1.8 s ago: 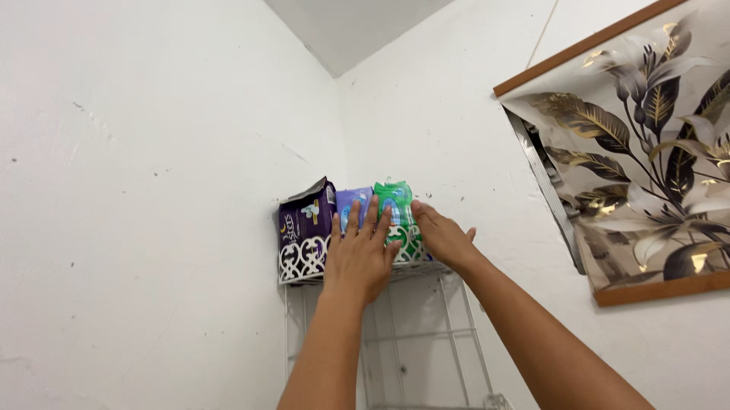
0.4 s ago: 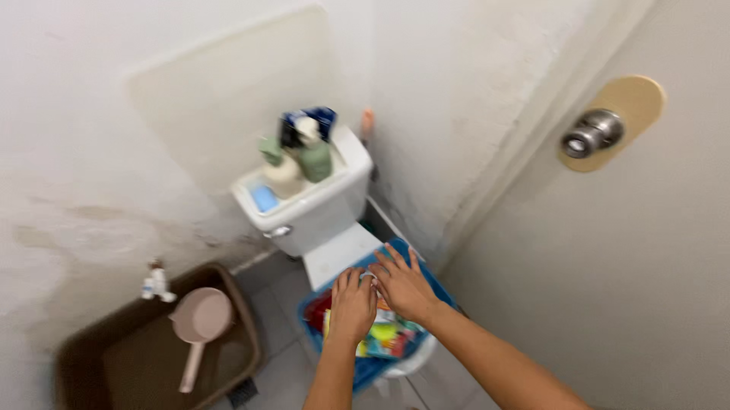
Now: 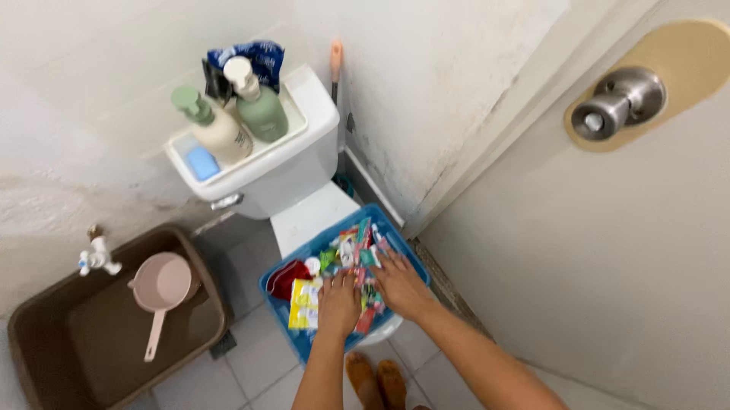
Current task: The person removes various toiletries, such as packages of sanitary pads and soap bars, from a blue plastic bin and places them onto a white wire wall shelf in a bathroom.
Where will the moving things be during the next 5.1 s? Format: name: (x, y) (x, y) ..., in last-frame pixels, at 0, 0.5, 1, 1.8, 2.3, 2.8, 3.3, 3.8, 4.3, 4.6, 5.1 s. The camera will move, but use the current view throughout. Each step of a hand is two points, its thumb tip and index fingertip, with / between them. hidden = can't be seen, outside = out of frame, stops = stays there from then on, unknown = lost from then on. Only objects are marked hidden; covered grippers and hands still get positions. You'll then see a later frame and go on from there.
white and red soap multipack: hidden (344, 279) (344, 279) (344, 279) (344, 279) (342, 282) (351, 277) (320, 324) (311, 289) (330, 266) (323, 258)
blue and red soap multipack: (364, 320) (364, 320) (364, 320) (364, 320) (364, 320) (364, 320) (364, 320) (364, 320) (364, 320) (364, 320) (326, 300)
round lime-green container: (345, 302) (345, 302) (345, 302) (345, 302) (345, 302) (345, 302) (345, 302) (345, 302) (345, 302) (345, 302) (331, 284)
left hand: (357, 290)/(353, 276) (389, 279)/(378, 263) (400, 252)/(386, 230) (380, 252)/(372, 237) (334, 307)/(331, 299) (340, 319)/(339, 309) (357, 287)/(349, 280) (320, 326)/(301, 330) (342, 318)/(319, 301) (335, 324)/(309, 323) (329, 314)/(309, 309)
right hand: (373, 285)/(371, 268) (392, 265)/(391, 254) (409, 243)/(407, 229) (405, 249)/(405, 232) (372, 291)/(378, 277) (360, 287)/(361, 284) (357, 265)/(356, 261) (359, 279)/(360, 277) (334, 307)/(325, 289) (359, 279)/(341, 264) (349, 311)/(347, 293)

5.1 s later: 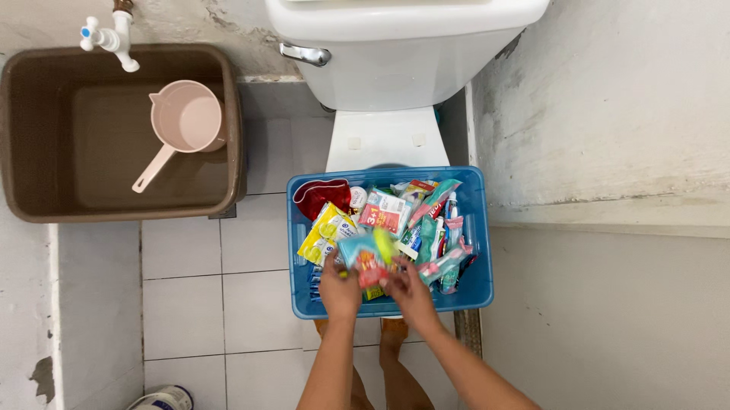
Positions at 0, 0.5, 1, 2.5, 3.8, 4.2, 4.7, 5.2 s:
blue and red soap multipack: (365, 257) (351, 215) stops
round lime-green container: (383, 245) (392, 229) stops
green and white toothpaste tube: hidden hidden hidden (426, 244) (414, 229) (411, 226) (411, 226) (408, 235)
pink and teal toothbrush pack: (445, 264) (425, 284) (423, 280) (423, 280) (435, 271) (373, 242) (399, 241) (398, 245)
teal and pink Colgate toothbrush pack: (433, 202) (433, 202) (433, 202) (433, 202) (433, 202) (433, 202) (421, 243) (425, 237)
left hand: (356, 268)/(335, 249) (362, 274)/(357, 259) (383, 278)/(378, 249) (379, 263)/(376, 265) (427, 295)/(412, 278) (372, 273)/(370, 268) (441, 287)/(445, 269) (428, 277)/(424, 263)
right hand: (382, 281)/(390, 258) (429, 252)/(424, 243) (435, 257)/(420, 237) (443, 245)/(441, 238) (440, 232)/(435, 226) (457, 250)/(449, 239) (451, 271)/(461, 251) (422, 267)/(427, 245)

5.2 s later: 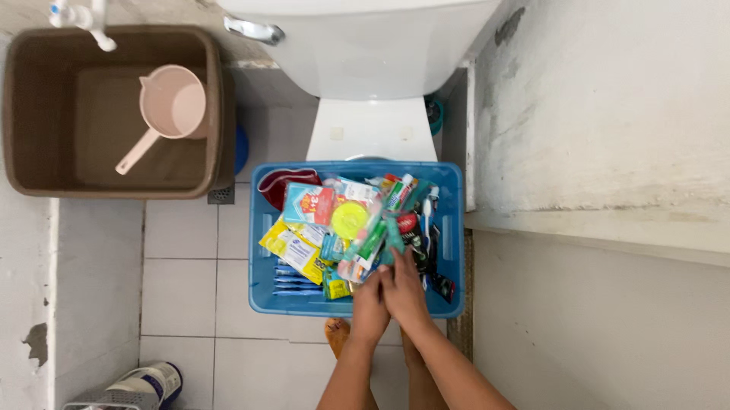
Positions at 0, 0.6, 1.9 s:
green and white toothpaste tube: (374, 233) (397, 221) (397, 221)
teal and pink Colgate toothbrush pack: (392, 237) (403, 248) (403, 248)
left hand: (386, 280)/(386, 265) (385, 289)/(373, 260) (232, 311)/(232, 295)
right hand: (384, 268)/(394, 246) (362, 250)/(357, 231) (300, 289)/(292, 273)

